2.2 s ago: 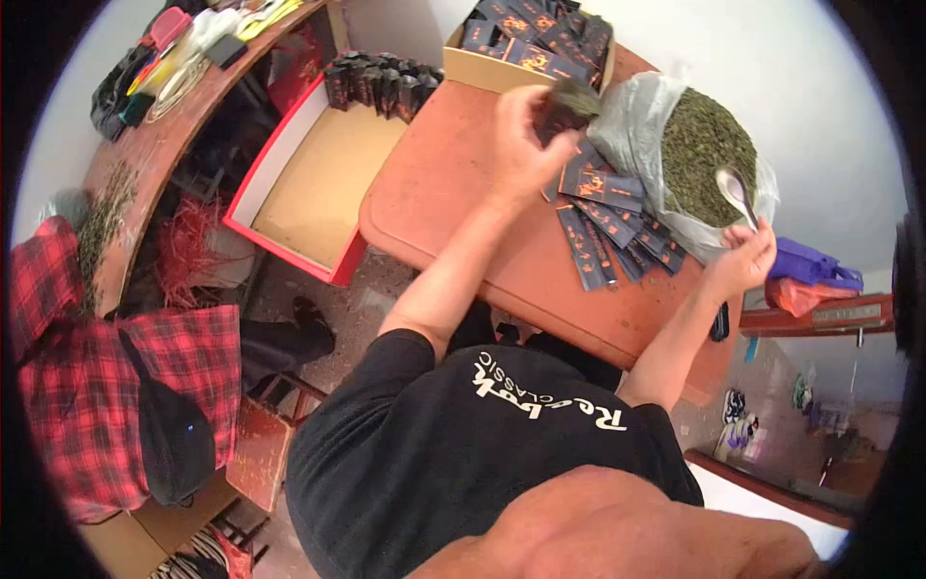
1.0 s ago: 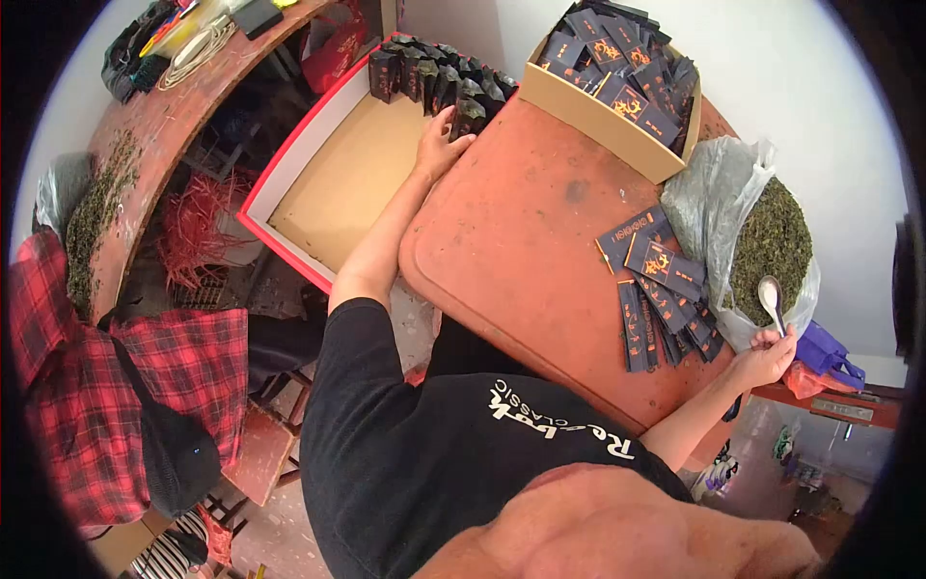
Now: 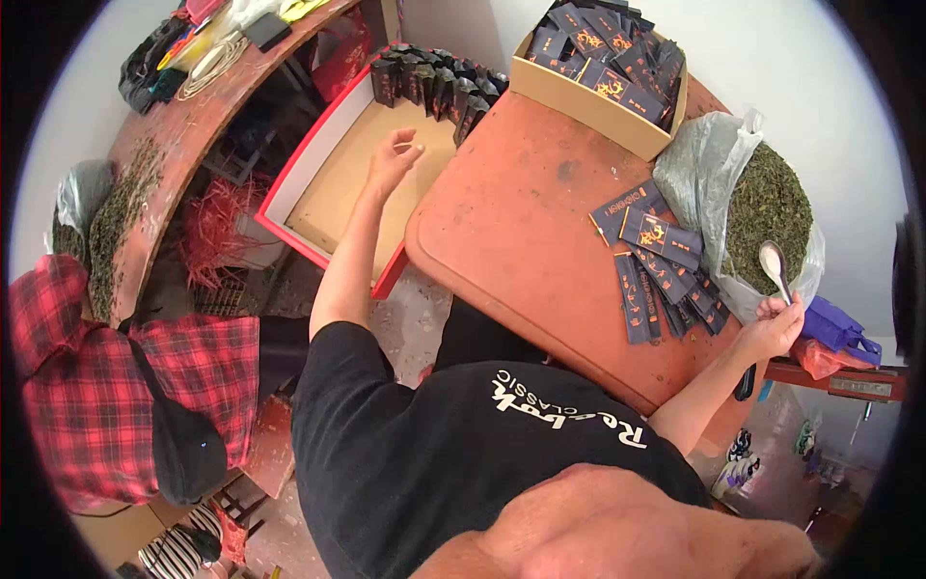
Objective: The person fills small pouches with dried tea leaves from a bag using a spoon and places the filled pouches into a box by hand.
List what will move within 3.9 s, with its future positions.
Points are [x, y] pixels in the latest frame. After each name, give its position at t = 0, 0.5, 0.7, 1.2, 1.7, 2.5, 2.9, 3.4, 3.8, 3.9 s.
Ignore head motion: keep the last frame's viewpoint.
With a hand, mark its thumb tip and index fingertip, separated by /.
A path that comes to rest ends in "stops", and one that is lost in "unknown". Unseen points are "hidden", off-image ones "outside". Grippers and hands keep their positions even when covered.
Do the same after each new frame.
metal spoon: [776, 269] [781, 273] [788, 276] [795, 279] [768, 278] [735, 268] [748, 285] [742, 281] [740, 273] [736, 269]
small black tea pouch: [661, 236] [661, 236] [661, 236] [672, 240] [670, 218] [689, 244] [697, 240] [697, 252] [710, 252] [710, 250]
left hand: [422, 146]/[413, 132] [358, 215]/[353, 203] [495, 220]/[492, 198] [658, 256]/[677, 213] [667, 241]/[684, 204] [686, 262]/[706, 224] [686, 258]/[707, 223] [687, 270]/[711, 236] [701, 274]/[721, 229] [698, 269]/[715, 222]
right hand: [799, 305]/[794, 291] [797, 313]/[794, 297] [800, 318]/[797, 299] [805, 321]/[804, 302] [783, 304]/[780, 286] [767, 287]/[752, 274] [764, 296]/[753, 282] [766, 288]/[748, 281] [762, 279]/[750, 270] [761, 276]/[749, 270]

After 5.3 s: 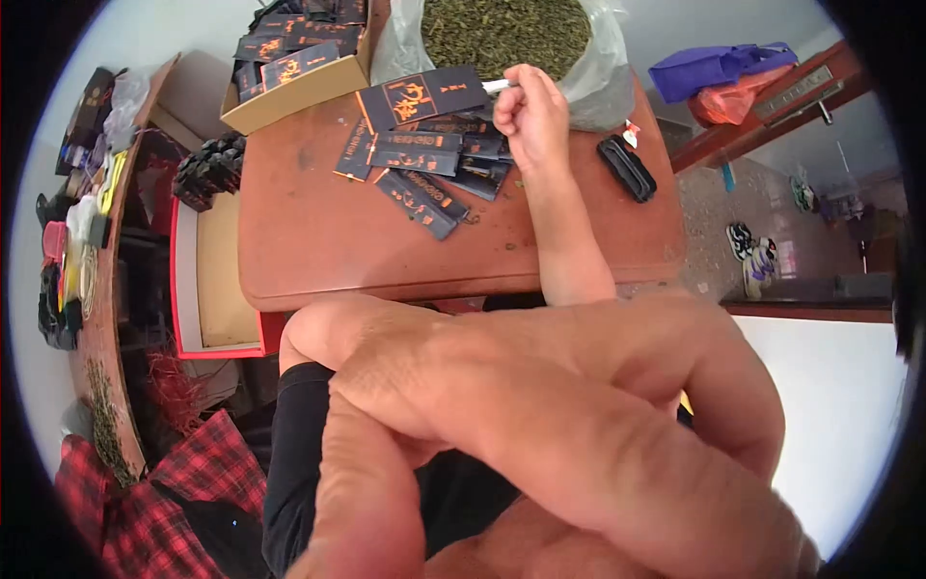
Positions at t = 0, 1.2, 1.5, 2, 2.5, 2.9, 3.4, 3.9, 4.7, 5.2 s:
metal spoon: [495, 85] [502, 85] [502, 84] [499, 85] [498, 85] [501, 87] [460, 106] [438, 96] [415, 72] [430, 67]
small black tea pouch: [422, 97] [428, 99] [427, 98] [424, 98] [423, 98] [446, 101] [435, 118] [412, 109] [402, 96] [408, 94]
left hand: [544, 518]/[616, 489] [623, 512]/[635, 500] [631, 518]/[640, 501] [639, 526]/[647, 504] [634, 484]/[630, 449] [452, 146]/[437, 99] [436, 144]/[418, 88] [439, 121]/[403, 67] [420, 120]/[376, 77] [417, 117]/[388, 75]
right hand: [528, 66]/[508, 74] [531, 69]/[508, 77] [531, 68]/[508, 77] [526, 68]/[506, 76] [529, 66]/[509, 75] [524, 70]/[504, 78] [497, 78]/[480, 90] [461, 112]/[450, 100] [445, 32]/[432, 49] [428, 40]/[431, 49]

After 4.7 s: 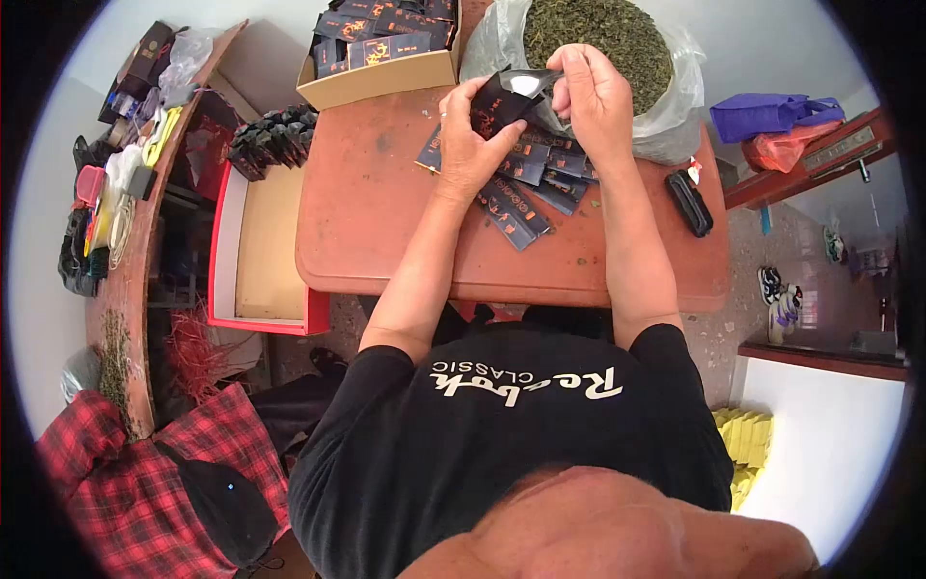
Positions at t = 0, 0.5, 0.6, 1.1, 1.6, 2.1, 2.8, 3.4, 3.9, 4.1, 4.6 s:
metal spoon: [532, 83] [551, 82] [545, 83] [538, 84] [526, 92] [522, 93] [641, 22] [610, 55] [559, 92] [557, 94] [552, 98]
small black tea pouch: [503, 101] [511, 100] [510, 103] [511, 104] [508, 105] [508, 101] [502, 101] [502, 106] [520, 107] stops
left hand: [516, 127]/[482, 77] [515, 124]/[495, 78] [513, 124]/[496, 80] [510, 124]/[493, 84] [513, 123]/[493, 87] [515, 119]/[491, 87] [516, 117]/[497, 89] [519, 121]/[500, 92] [523, 130]/[503, 97] stops
right hand: [568, 51]/[550, 64] [555, 56]/[551, 64] [552, 53]/[547, 64] [547, 54]/[539, 73] [557, 53]/[544, 73] [540, 71]/[535, 78] [662, 30]/[655, 19] [636, 60]/[626, 52] [570, 78]/[564, 78] [554, 85]/[549, 85] [578, 77]/[561, 86]

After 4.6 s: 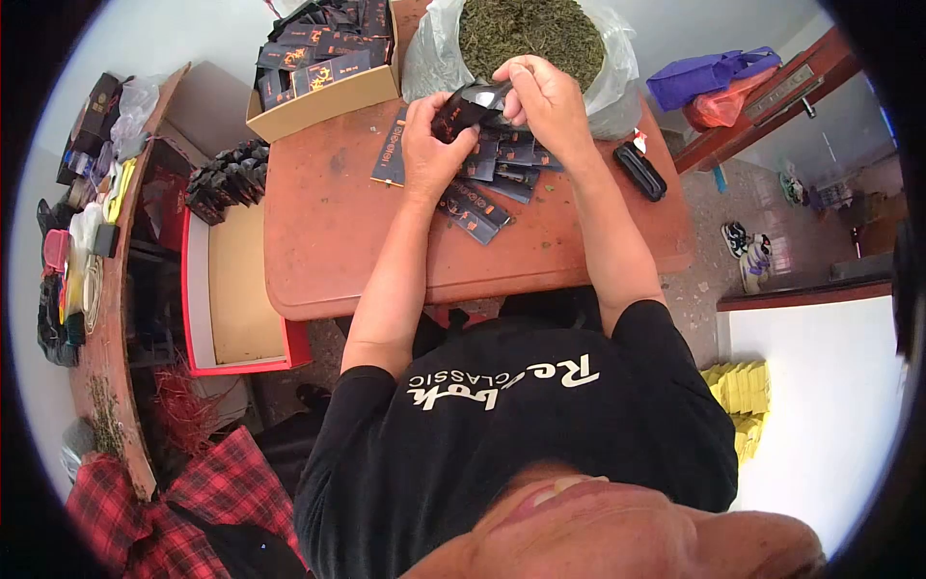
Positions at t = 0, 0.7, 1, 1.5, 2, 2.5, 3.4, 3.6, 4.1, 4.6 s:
metal spoon: [493, 93] [497, 88] [494, 87] [566, 72] [532, 79] [543, 68] [508, 68] [497, 69] [528, 92] [539, 77]
right hand: [515, 69]/[500, 80] [518, 62]/[506, 68] [522, 61]/[509, 65] [595, 47]/[589, 52] [551, 58]/[537, 62] [577, 55]/[560, 57] [488, 63]/[486, 67] [524, 46]/[514, 53] [545, 67]/[534, 75] [576, 64]/[559, 66]

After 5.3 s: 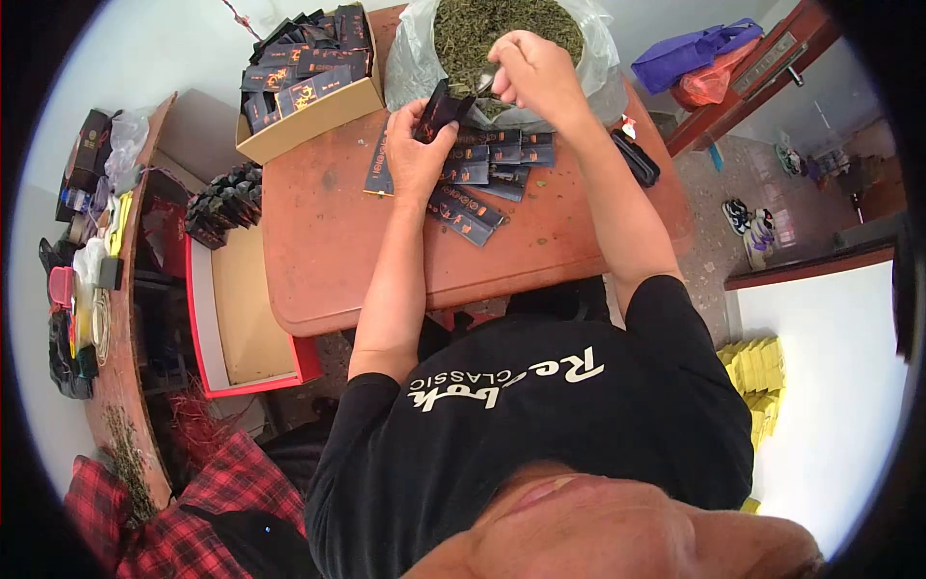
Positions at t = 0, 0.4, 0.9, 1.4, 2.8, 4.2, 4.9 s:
metal spoon: [485, 83] [508, 76] [532, 70] [503, 75] [489, 76] [506, 92] [514, 66]
right hand: [500, 45]/[492, 59] [455, 84]/[455, 84] [553, 46]/[547, 51] [535, 56]/[520, 60] [519, 51]/[502, 60] [526, 59]/[520, 74] [553, 43]/[535, 52]

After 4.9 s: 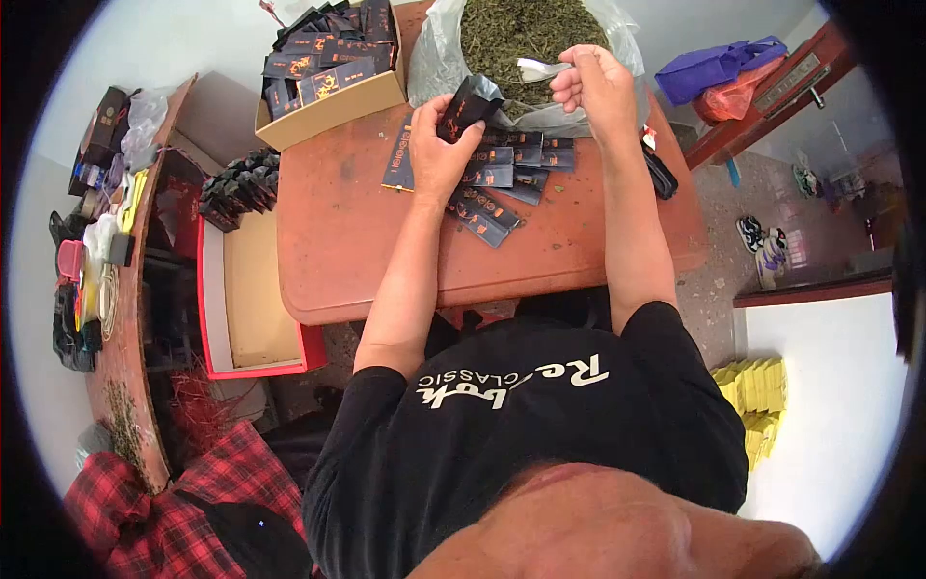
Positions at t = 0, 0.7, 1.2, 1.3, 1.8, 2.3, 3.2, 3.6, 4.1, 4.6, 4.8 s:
metal spoon: [540, 69] [522, 55] [592, 67] [588, 65] [574, 69] [555, 76] [551, 78] [546, 76] [549, 82] [542, 89] [534, 84]
small black tea pouch: [469, 109] [450, 104] [233, 175] [202, 208] [224, 215] [229, 206] [227, 219] [224, 211] stops
small black tea pouch: [398, 161] [398, 161] [398, 161] [398, 161] [398, 161] [398, 161] [398, 161] [398, 161] [420, 138] [380, 122] [410, 103]
left hand: [479, 125]/[452, 102] [468, 121]/[436, 98] [259, 182]/[227, 179] [223, 205]/[203, 207] [237, 212]/[221, 220] [242, 205]/[225, 215] [246, 221]/[228, 227] [325, 152]/[310, 130] [436, 142]/[404, 114] [398, 132]/[368, 102] [426, 124]/[389, 89]
right hand: [580, 49]/[561, 57] [573, 57]/[556, 50] [636, 83]/[624, 75] [635, 81]/[623, 73] [617, 76]/[609, 69] [599, 77]/[590, 71] [599, 79]/[587, 72] [592, 86]/[579, 78] [586, 87]/[571, 81] [577, 90]/[563, 84] [574, 90]/[559, 83]

